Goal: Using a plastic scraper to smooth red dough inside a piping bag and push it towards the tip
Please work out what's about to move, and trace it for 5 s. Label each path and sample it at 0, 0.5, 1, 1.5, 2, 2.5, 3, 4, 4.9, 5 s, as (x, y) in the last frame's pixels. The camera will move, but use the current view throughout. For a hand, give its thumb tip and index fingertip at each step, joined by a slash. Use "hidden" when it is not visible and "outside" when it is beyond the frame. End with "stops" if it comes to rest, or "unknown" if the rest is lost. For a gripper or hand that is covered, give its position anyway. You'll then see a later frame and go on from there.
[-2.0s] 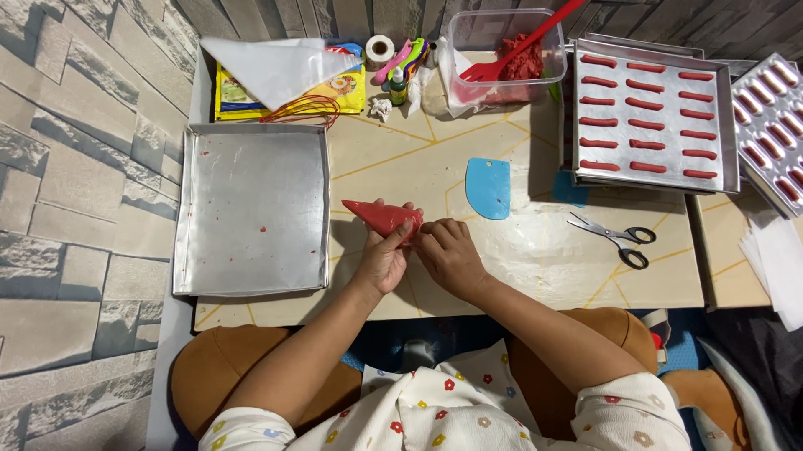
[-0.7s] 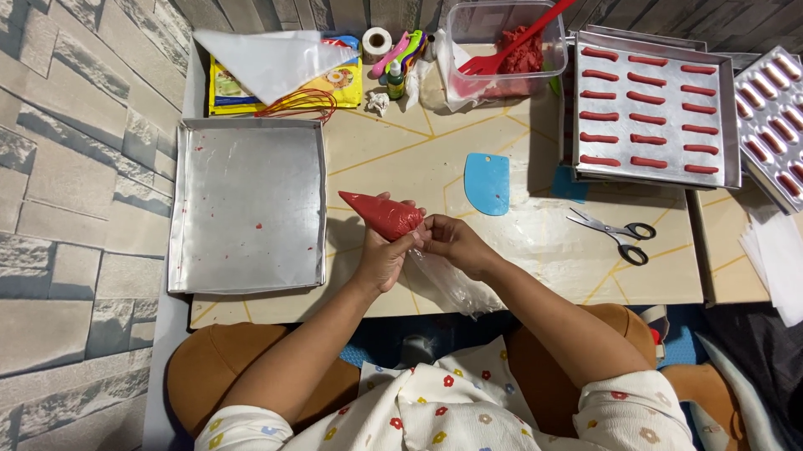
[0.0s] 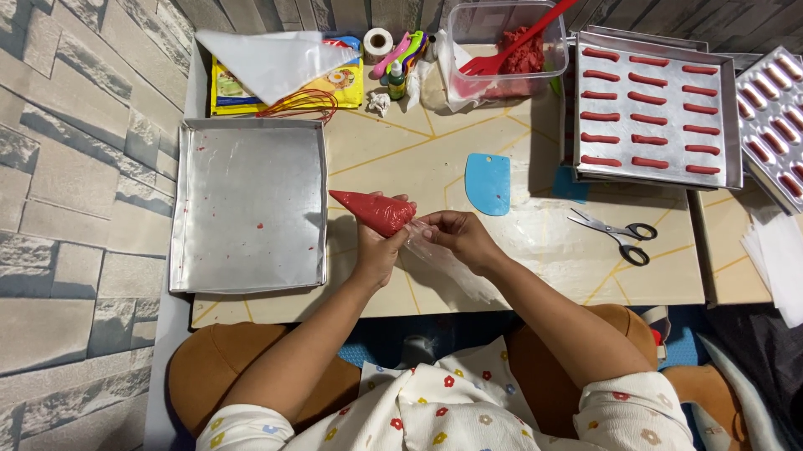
piping bag of red dough: (380, 213) (382, 218) (376, 215) (387, 215) (393, 219) (393, 215) (396, 217) (401, 223) (390, 224) (391, 223)
left hand: (415, 232)/(380, 196) (415, 233)/(379, 202) (414, 228)/(369, 197) (422, 229)/(383, 192) (426, 230)/(391, 198) (411, 228)/(376, 191) (411, 221)/(390, 203) (418, 231)/(400, 211) (403, 216)/(396, 206) (406, 216)/(396, 205)
right hand: (417, 234)/(414, 226) (411, 254)/(413, 229) (405, 262)/(404, 247) (408, 242)/(415, 235) (415, 247)/(401, 236) (419, 230)/(413, 243) (418, 237)/(425, 245) (417, 257)/(418, 257) (419, 230)/(429, 260) (418, 234)/(429, 259)

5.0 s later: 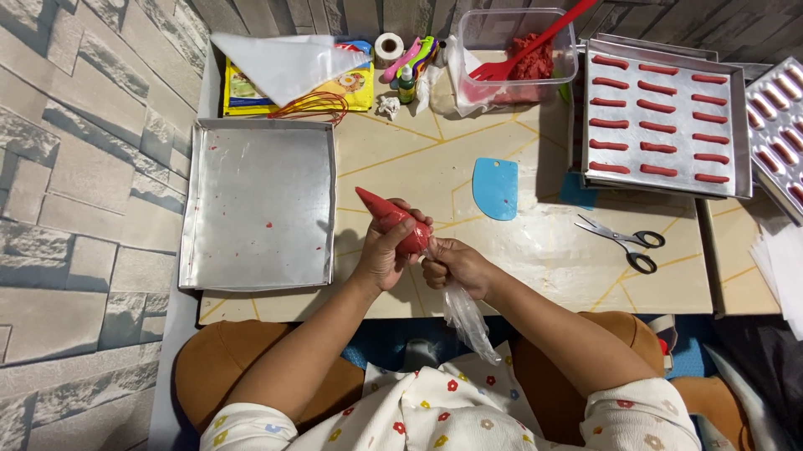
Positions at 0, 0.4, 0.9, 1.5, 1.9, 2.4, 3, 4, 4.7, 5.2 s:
piping bag of red dough: (399, 224) (400, 223) (395, 221) (407, 217) (393, 223) (402, 218) (403, 227) (408, 221) (403, 214) (413, 206)
left hand: (415, 218)/(405, 207) (423, 222)/(412, 211) (419, 217)/(407, 209) (424, 238)/(411, 189) (416, 212)/(401, 207) (399, 202)/(404, 198) (427, 239)/(416, 218) (420, 222)/(402, 198) (428, 223)/(394, 194) (420, 225)/(405, 190)
right hand: (426, 236)/(436, 261) (422, 246)/(432, 262) (416, 249)/(422, 262) (434, 231)/(441, 245) (414, 241)/(417, 256) (433, 237)/(436, 239) (419, 258)/(427, 269) (429, 237)/(429, 247) (437, 239)/(439, 243) (434, 224)/(438, 240)

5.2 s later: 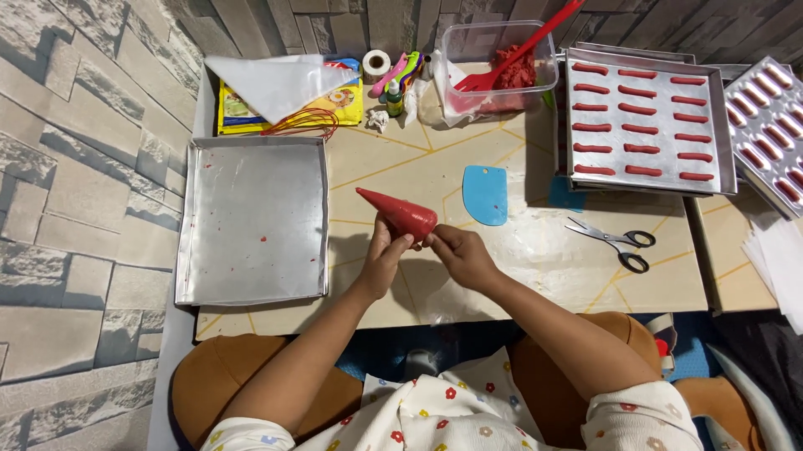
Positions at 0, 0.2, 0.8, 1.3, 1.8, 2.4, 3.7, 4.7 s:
piping bag of red dough: (405, 215) (407, 217) (391, 231) (405, 224) (400, 220) (402, 226) stops
left hand: (413, 234)/(397, 200) (420, 239)/(401, 207) (416, 231)/(398, 216) (423, 251)/(405, 208) (422, 233)/(410, 221) (428, 257)/(404, 212) (430, 237)/(405, 221) (411, 226)/(403, 221)
right hand: (426, 232)/(430, 248) (434, 228)/(433, 242) (418, 257)/(422, 268) (436, 245)/(436, 247) (430, 247)/(427, 252) (422, 249)/(421, 260) (417, 268)/(421, 276) (417, 270)/(424, 279)

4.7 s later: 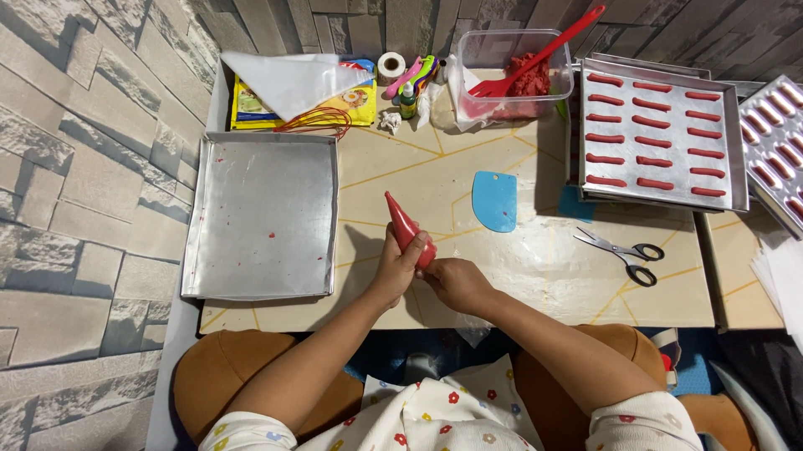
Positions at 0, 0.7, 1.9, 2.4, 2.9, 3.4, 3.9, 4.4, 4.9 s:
left hand: (422, 230)/(414, 225) (399, 218)/(410, 224) (383, 221)/(415, 228) (404, 221)/(418, 229) (433, 246)/(419, 235) (421, 231)/(413, 228) (399, 218)/(399, 226) (393, 215)/(397, 224) (390, 213)/(394, 224)

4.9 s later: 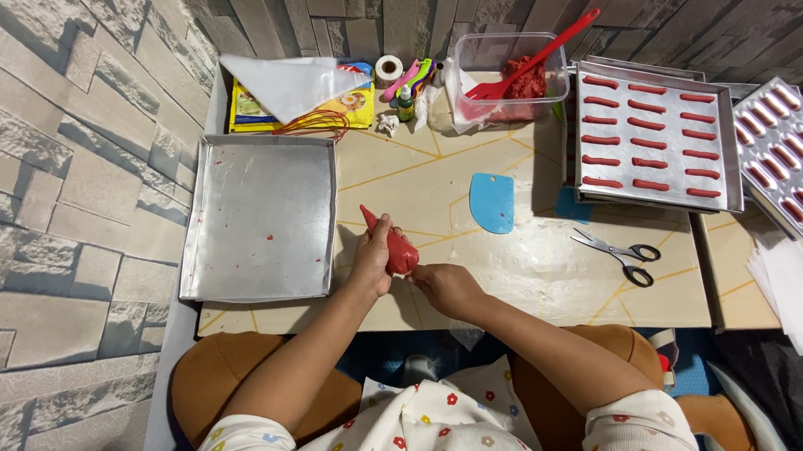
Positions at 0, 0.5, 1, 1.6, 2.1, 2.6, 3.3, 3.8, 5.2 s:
piping bag of red dough: (394, 244) (412, 234) (418, 228) (412, 247) (422, 253) (419, 249) (409, 243) (404, 240) (421, 237)
left hand: (388, 214)/(392, 225) (424, 239)/(408, 222) (419, 234)/(413, 209) (435, 262)/(430, 234) (442, 267)/(437, 248) (441, 260)/(434, 247) (417, 229)/(419, 232) (397, 220)/(413, 230) (445, 260)/(430, 231)
right hand: (415, 280)/(415, 284) (425, 260)/(429, 275) (443, 251)/(427, 264) (412, 281)/(424, 293) (413, 282)/(423, 288) (417, 284)/(425, 291) (414, 275)/(422, 286) (408, 272)/(419, 285) (427, 269)/(432, 286)

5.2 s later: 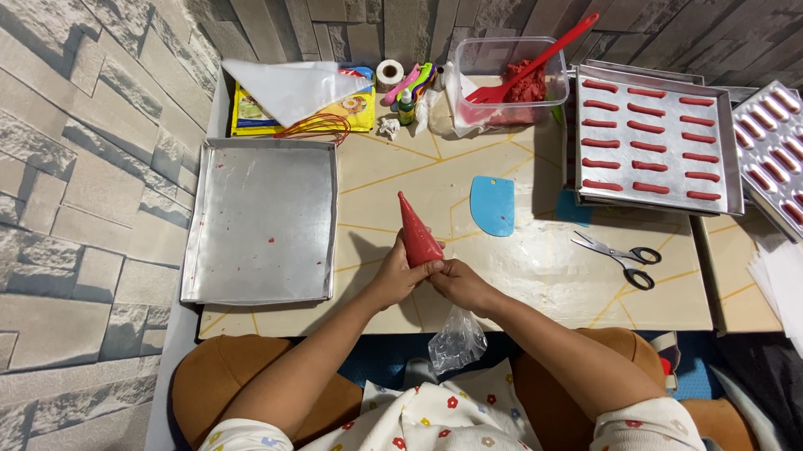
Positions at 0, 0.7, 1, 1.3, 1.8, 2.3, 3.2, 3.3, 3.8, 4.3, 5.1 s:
piping bag of red dough: (420, 239) (411, 235) (407, 234) (405, 235) (403, 236) (412, 242) (419, 258) (414, 252) (402, 247) (417, 224) (401, 247)
left hand: (445, 262)/(430, 233) (434, 241)/(422, 228) (417, 228)/(418, 232) (402, 220)/(414, 228) (397, 220)/(405, 225) (409, 238)/(424, 226) (449, 278)/(438, 258) (445, 266)/(431, 251) (411, 233)/(409, 238) (423, 238)/(412, 212) (427, 249)/(412, 241)
right hand: (427, 271)/(432, 288) (419, 267)/(429, 288) (415, 264)/(426, 287) (413, 262)/(422, 285) (412, 265)/(421, 285) (431, 270)/(427, 281) (419, 284)/(428, 296) (420, 281)/(428, 294) (419, 280)/(429, 291) (436, 245)/(432, 262) (416, 276)/(419, 297)

